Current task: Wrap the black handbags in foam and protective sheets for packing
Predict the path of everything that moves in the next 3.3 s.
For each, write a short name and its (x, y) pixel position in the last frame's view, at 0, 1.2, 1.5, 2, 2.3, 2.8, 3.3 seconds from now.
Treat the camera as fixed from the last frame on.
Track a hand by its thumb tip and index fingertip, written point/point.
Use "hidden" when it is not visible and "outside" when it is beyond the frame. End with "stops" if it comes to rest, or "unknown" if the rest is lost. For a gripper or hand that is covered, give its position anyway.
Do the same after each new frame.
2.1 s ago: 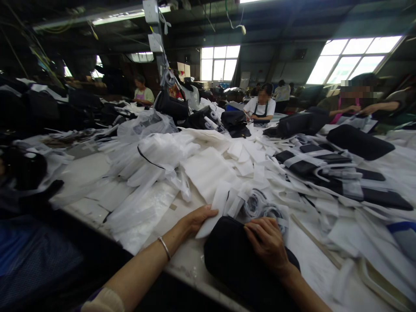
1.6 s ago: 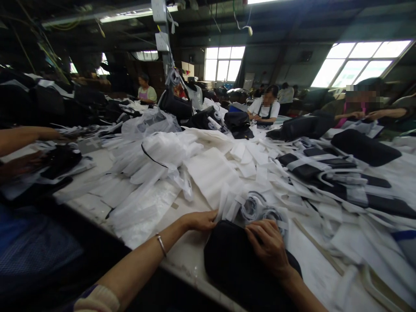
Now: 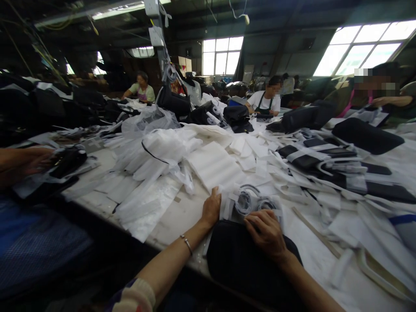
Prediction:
black handbag: (247, 260) (254, 262) (256, 261) (260, 260) (256, 259) (256, 259) (253, 256)
left hand: (219, 194)/(218, 188) (214, 215)/(214, 223) (211, 221)/(209, 225) (229, 231)/(229, 234) (229, 231)/(229, 234) (227, 229)/(219, 220) (224, 229)/(218, 225)
right hand: (247, 221)/(244, 221) (249, 219)/(247, 220) (248, 220)/(247, 221) (253, 223)/(252, 226) (273, 258)/(264, 246) (281, 247)/(291, 232) (283, 239)/(283, 237)

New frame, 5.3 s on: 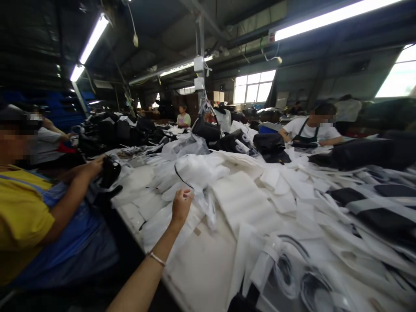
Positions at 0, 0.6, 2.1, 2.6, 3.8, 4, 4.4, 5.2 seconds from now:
long translucent wrapping strip: (198, 192) (202, 195) (285, 205) outside outside outside outside outside
left hand: (193, 194)/(192, 192) (199, 201)/(200, 198) (225, 236)/(227, 219) (262, 266)/(263, 264) (275, 305)/(284, 310) (272, 304)/(285, 307) (277, 302)/(283, 290) (222, 266)/(223, 242)

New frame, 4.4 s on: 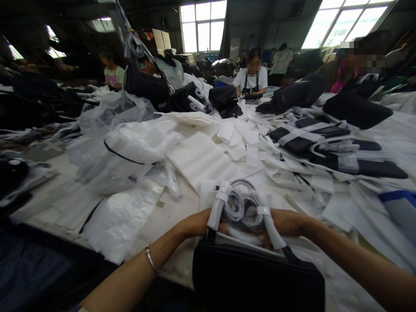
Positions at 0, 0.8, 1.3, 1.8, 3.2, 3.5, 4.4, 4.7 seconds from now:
black handbag: (257, 276) (257, 276) (258, 290) (256, 284) (247, 267) (246, 263) (248, 265) (246, 267)
long translucent wrapping strip: (247, 237) (255, 242) (261, 250) (257, 244) hidden hidden hidden hidden
left hand: (230, 234)/(235, 222) (179, 235)/(174, 215) (206, 243)/(218, 233) (211, 235)/(215, 236) (207, 248)/(201, 248) (209, 244)/(196, 237) (207, 241)/(199, 240) (203, 241)/(196, 231)
right hand: (261, 244)/(247, 230) (301, 252)/(299, 254) outside/(291, 253) (306, 297)/(288, 248) (288, 259)/(289, 262) (287, 257)/(284, 253) (294, 254)/(290, 245) (299, 274)/(292, 258)

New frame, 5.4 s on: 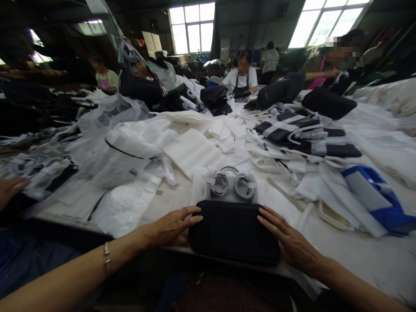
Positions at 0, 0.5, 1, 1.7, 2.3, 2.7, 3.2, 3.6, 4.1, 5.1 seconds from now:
black handbag: (234, 230) (233, 219) (238, 205) (242, 192) (234, 212) (231, 206) (231, 206) (232, 206) (232, 208) (245, 189)
white foam sheet: (200, 185) (199, 177) (202, 169) (184, 198) (198, 203) (192, 206) (194, 210) (192, 210) (189, 206) (215, 198)
left hand: (186, 236)/(202, 218) (192, 218)/(201, 203) (198, 198)/(206, 184) (200, 150)/(196, 142) (196, 168)/(196, 174) (198, 173)/(197, 176) (201, 174)/(202, 171) (214, 173)/(204, 169) (211, 166)/(207, 168) (214, 165)/(217, 164)
right hand: (277, 235)/(259, 219) (263, 232)/(257, 206) (266, 211)/(272, 192) (280, 155)/(278, 144) (246, 174)/(251, 166) (224, 195)/(217, 183) (223, 199)/(214, 184) (222, 200)/(213, 187) (222, 198)/(215, 185) (246, 179)/(254, 172)

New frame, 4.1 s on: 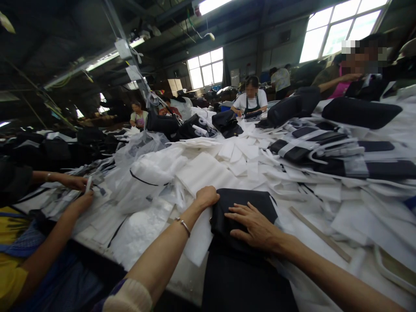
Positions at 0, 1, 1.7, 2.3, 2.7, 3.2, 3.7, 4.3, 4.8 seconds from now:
black handbag: (246, 247) (262, 222) (252, 219) (253, 224) (250, 220) (247, 217) (250, 228) (251, 242) (254, 250)
white foam sheet: (200, 238) (227, 232) (221, 227) (218, 233) (217, 230) (218, 233) (221, 237) (214, 232) (217, 240)
left hand: (221, 193)/(217, 194) (224, 191)/(229, 190) (222, 199)/(229, 191) (222, 199)/(232, 190) (219, 204)/(232, 186) (220, 201)/(232, 187) (225, 200)/(232, 190) (214, 206)/(226, 205) (219, 213)/(230, 211)
right hand: (231, 234)/(224, 216) (262, 209)/(273, 200) (261, 212)/(266, 201) (263, 216)/(265, 201) (259, 214)/(252, 200) (260, 214)/(253, 201) (258, 216)/(252, 203) (255, 214)/(252, 202) (255, 214)/(250, 204)

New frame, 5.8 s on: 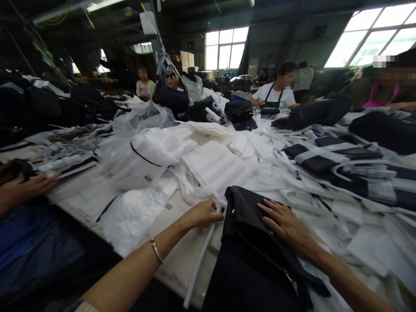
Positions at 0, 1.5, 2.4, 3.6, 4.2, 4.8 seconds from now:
black handbag: (257, 256) (256, 255) (256, 253) (261, 247) (260, 250) (269, 245)
white foam sheet: (218, 227) (223, 211) (225, 209) (231, 208) (216, 220) (233, 243)
left hand: (220, 217)/(216, 210) (231, 186)/(230, 183) (214, 194)/(222, 189) (233, 207)/(239, 203) (232, 217)/(231, 215) (239, 219)/(241, 218)
right hand: (263, 219)/(257, 205) (263, 220)/(257, 205) (263, 220)/(257, 206) (254, 191)/(245, 187) (253, 192)/(242, 190) (245, 201)/(238, 191)

